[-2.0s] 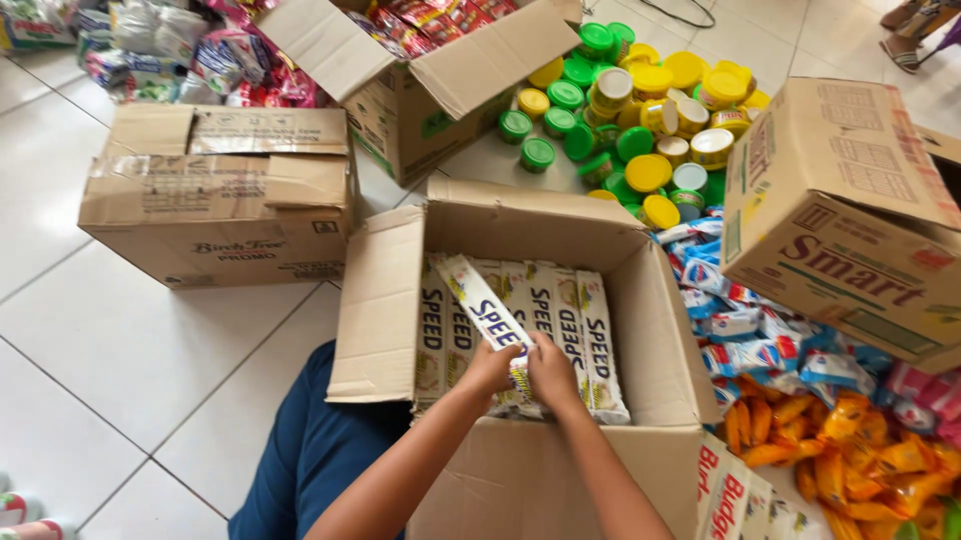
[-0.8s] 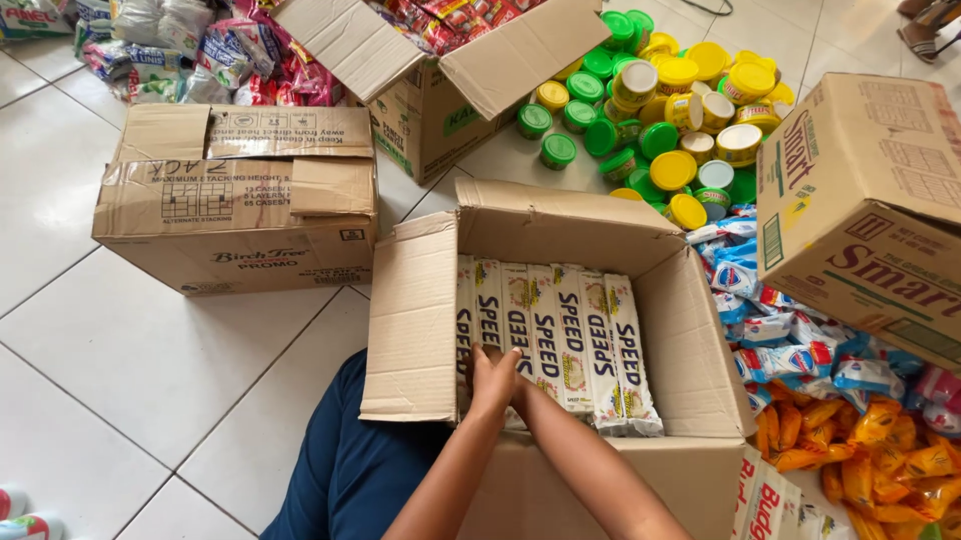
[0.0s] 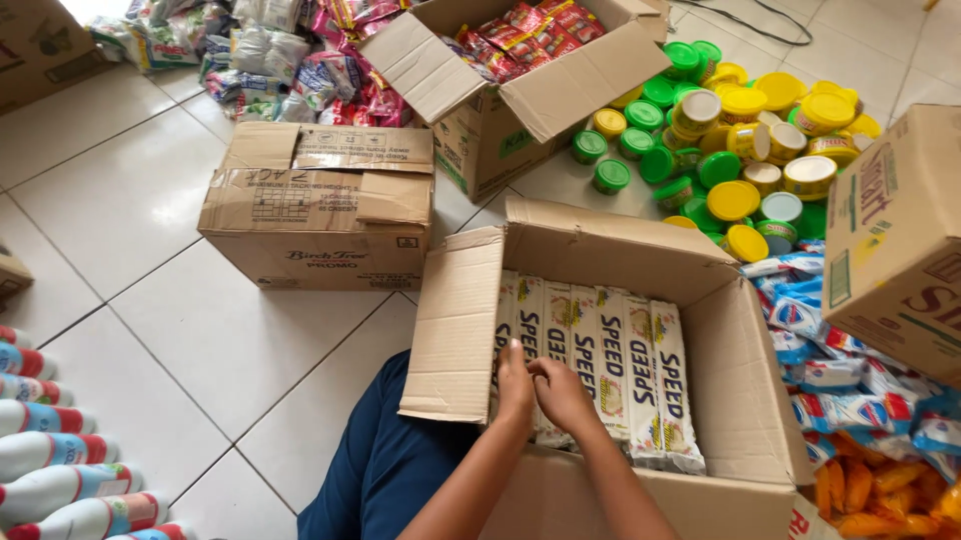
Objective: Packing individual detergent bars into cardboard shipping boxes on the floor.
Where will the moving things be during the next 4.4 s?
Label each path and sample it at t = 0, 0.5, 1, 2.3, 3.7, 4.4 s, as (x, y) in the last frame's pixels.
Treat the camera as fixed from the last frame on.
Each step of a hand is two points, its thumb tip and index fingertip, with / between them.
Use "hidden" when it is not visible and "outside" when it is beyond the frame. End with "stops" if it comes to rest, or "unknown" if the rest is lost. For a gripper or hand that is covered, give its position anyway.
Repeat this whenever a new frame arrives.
white Speed detergent bar: (506, 343) (484, 334) stops
white Speed detergent bar: hidden outside outside outside outside (664, 414)
left hand: (516, 342)/(512, 341) (553, 347)/(552, 337) outside/(832, 537) outside outside (657, 391)/(656, 398)

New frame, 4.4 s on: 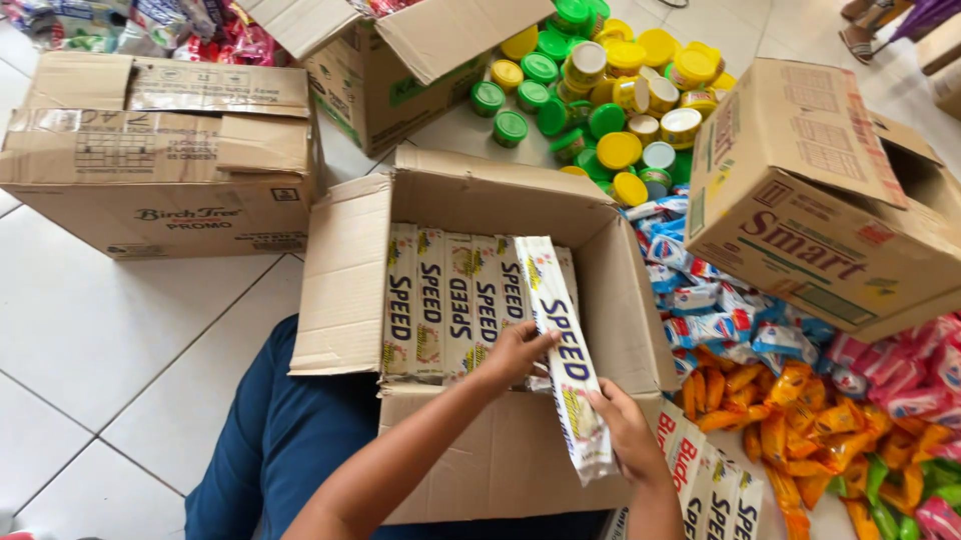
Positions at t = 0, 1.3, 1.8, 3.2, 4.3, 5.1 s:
white Speed detergent bar: (563, 353) (432, 298) stops
left hand: (557, 334)/(558, 340) (439, 308)/(422, 306) (440, 310)/(421, 308) (492, 296)/(495, 291) (720, 534)/(687, 527) outside/(688, 535)
right hand: (597, 388)/(582, 383) (451, 316)/(448, 335) (451, 308)/(448, 329) (536, 340)/(532, 322) outside outside

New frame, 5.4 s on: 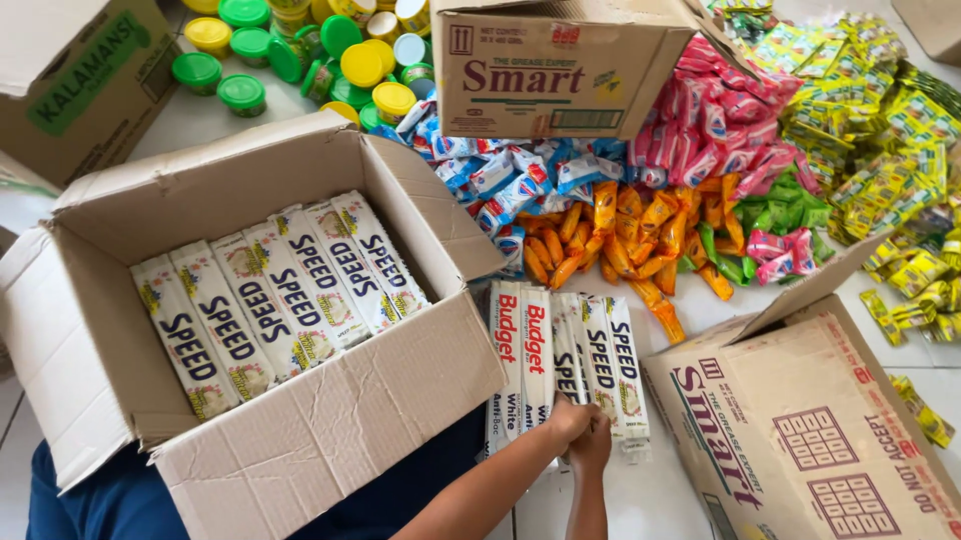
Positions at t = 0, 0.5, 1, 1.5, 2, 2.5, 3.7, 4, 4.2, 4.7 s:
white Speed detergent bar: (568, 369) (593, 378) (538, 317) (352, 286) (276, 293) (257, 303) (260, 303) (264, 301) (264, 301) (258, 312)
left hand: (596, 407)/(577, 391) (596, 406)/(594, 403) (543, 347)/(538, 342) (376, 300)/(380, 300) (291, 297)/(296, 305) (256, 329)/(257, 327) (253, 330)/(254, 329) (254, 329)/(258, 327) (260, 336)/(259, 332) (265, 308)/(262, 309)
right hand: (573, 410)/(585, 409) (612, 422)/(619, 420) (579, 368)/(581, 360) (409, 302)/(409, 302) (311, 301)/(319, 300) (289, 330)/(295, 321) (276, 327)/(286, 318) (277, 331)/(286, 322) (278, 331)/(290, 319) (261, 311)/(275, 292)

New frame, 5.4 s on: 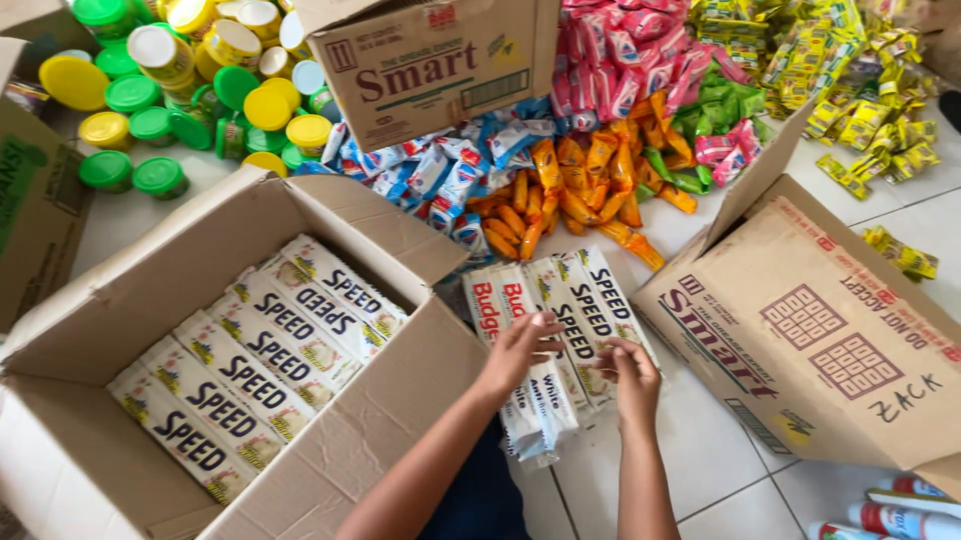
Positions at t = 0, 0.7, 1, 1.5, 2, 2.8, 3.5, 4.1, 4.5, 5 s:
white Speed detergent bar: (616, 310) (611, 300) (609, 302) (605, 303) (600, 344) (477, 323) (309, 332) (288, 327) (282, 336) (284, 339)
left hand: (535, 319)/(551, 315) (593, 352)/(592, 354) (585, 351)/(588, 358) (595, 359)/(588, 352) (598, 371)/(596, 358) (488, 359)/(488, 347) (302, 344)/(329, 351) (276, 347)/(285, 357) (259, 370)/(266, 373) (270, 374)/(267, 378)
right hand: (614, 350)/(605, 341) (620, 345)/(638, 342) (621, 342)/(640, 340) (628, 342)/(639, 339) (623, 389)/(620, 391) (528, 352)/(527, 357) (318, 339)/(333, 334) (291, 348)/(306, 343) (293, 356)/(302, 356) (287, 361)/(301, 364)

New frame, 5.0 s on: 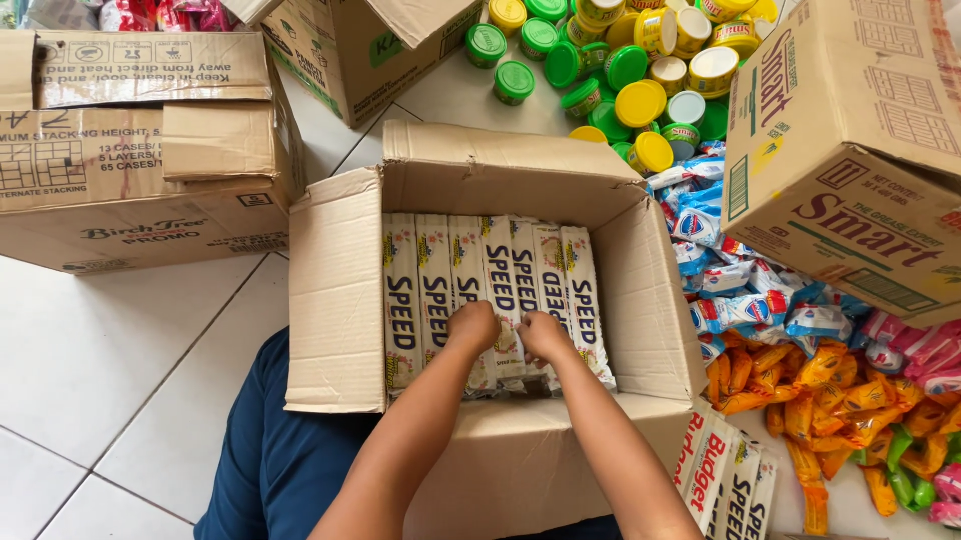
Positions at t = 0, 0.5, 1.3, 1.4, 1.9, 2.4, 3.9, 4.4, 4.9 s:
white Speed detergent bar: (740, 499) (740, 499) (740, 499) (740, 499) (740, 499) (749, 509) (780, 506) (730, 413) (586, 327)
left hand: (493, 321)/(485, 320) (489, 325)/(485, 318) (582, 332)/(576, 324) (643, 365)/(641, 352) outside/(763, 538) outside outside (713, 486)/(709, 467) (600, 364)/(593, 371)
right hand: (516, 326)/(519, 335) (523, 339)/(517, 339) (621, 370)/(615, 353) (661, 416)/(654, 396) outside outside outside (747, 481)/(740, 473) (627, 361)/(620, 357)

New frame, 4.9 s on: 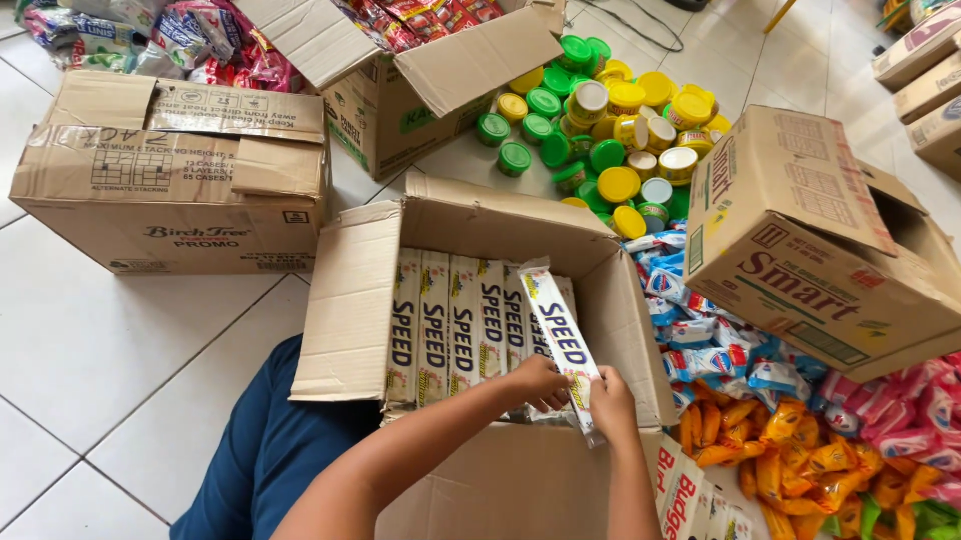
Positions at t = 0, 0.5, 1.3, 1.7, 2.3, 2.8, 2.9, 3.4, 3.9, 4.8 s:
white Speed detergent bar: (562, 345) (540, 328) (532, 326) (527, 332) stops
white Speed detergent bar: outside outside outside outside outside outside outside outside outside (740, 508)
left hand: (574, 380)/(568, 389) (545, 360)/(542, 374) (525, 360)/(520, 365) (521, 355)/(520, 355) (679, 404)/(683, 389) outside outside outside outside outside
right hand: (597, 376)/(592, 375) (566, 358)/(566, 353) (549, 364)/(544, 342) (541, 359)/(547, 344) (723, 473)/(720, 458) outside outside outside outside outside

